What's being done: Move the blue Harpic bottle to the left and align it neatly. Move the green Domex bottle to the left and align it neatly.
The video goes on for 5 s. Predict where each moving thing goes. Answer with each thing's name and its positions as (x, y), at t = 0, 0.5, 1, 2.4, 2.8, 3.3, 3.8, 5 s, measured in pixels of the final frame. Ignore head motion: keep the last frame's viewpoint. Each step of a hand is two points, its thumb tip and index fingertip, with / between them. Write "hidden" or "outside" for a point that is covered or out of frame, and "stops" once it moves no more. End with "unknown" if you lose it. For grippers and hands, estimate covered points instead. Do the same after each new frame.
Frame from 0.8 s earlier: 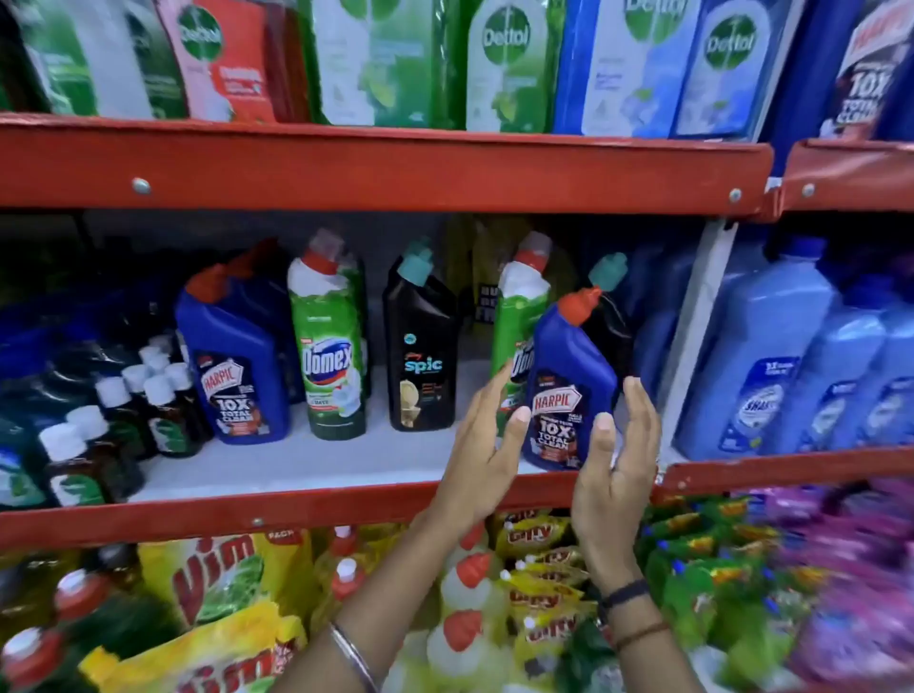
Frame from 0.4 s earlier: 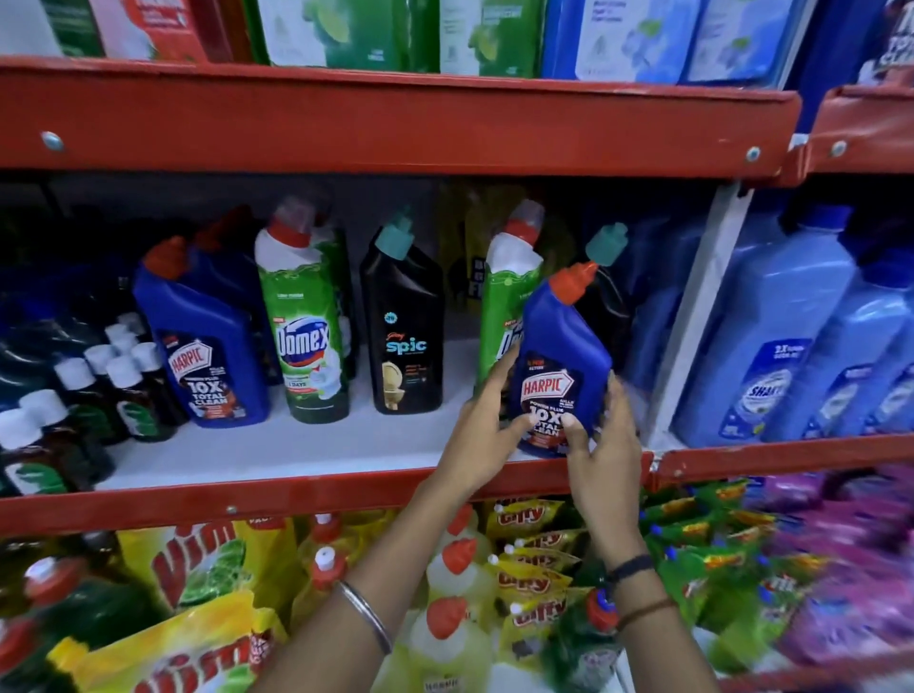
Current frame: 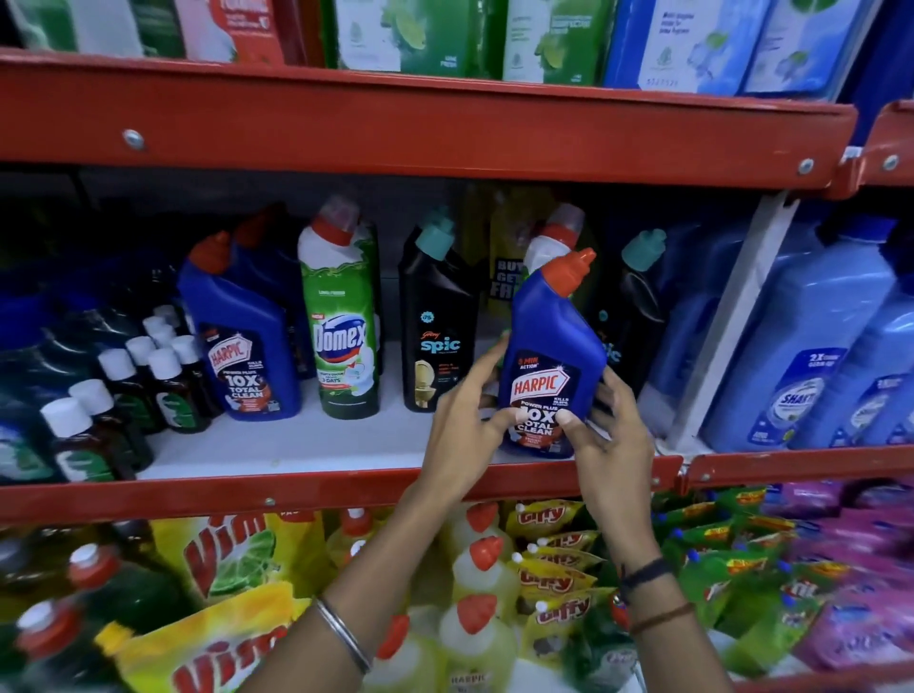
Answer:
blue Harpic bottle: (551, 360) (313, 356) (209, 370) stops
green Domex bottle: (548, 250) (548, 250) (548, 250) (541, 313) (547, 320) (514, 333) (353, 335) (325, 343)
left hand: (516, 412)/(508, 331) (290, 420)/(248, 336) (186, 429)/(141, 344) (518, 369)/(508, 315) (520, 383)/(504, 314) (491, 395)/(472, 318) (336, 404)/(308, 334) (387, 386)/(378, 341)
right hand: (563, 415)/(594, 364) (350, 402)/(365, 354) (247, 405)/(267, 365) (553, 356)/(566, 319) (552, 374)/(571, 329) (522, 387)/(546, 342) (368, 392)/(389, 348) (450, 385)/(459, 352)

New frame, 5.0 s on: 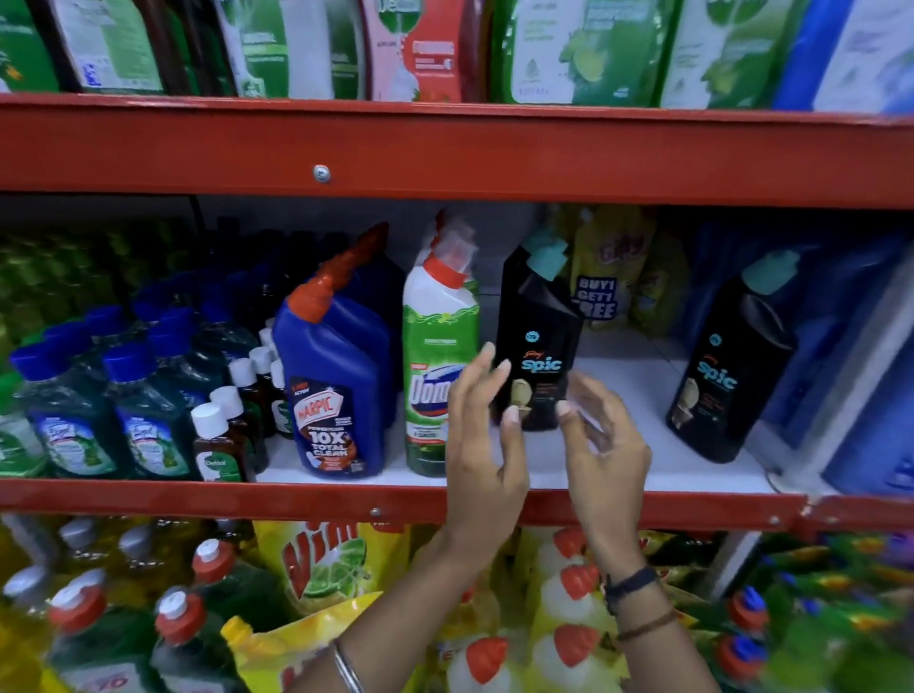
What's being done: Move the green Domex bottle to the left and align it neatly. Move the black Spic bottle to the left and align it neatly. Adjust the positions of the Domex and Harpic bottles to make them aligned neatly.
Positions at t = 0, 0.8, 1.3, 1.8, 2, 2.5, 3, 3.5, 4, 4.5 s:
black Spic bottle: (731, 364) (728, 360) (665, 362) (555, 366) (550, 373) stops
left hand: (508, 406)/(503, 361) (695, 398)/(686, 357) (648, 411)/(628, 362) (535, 419)/(511, 355) (534, 421)/(501, 355) (524, 409)/(514, 359) (490, 422)/(493, 374) (401, 419)/(413, 363) (389, 426)/(411, 369) (237, 414)/(266, 366)
right hand: (565, 407)/(573, 373) (719, 407)/(775, 372) (683, 408)/(716, 369) (575, 417)/(597, 371) (566, 419)/(587, 375) (634, 404)/(588, 391) (631, 426)/(606, 394) (485, 416)/(463, 382) (493, 419)/(470, 392) (374, 427)/(378, 388)

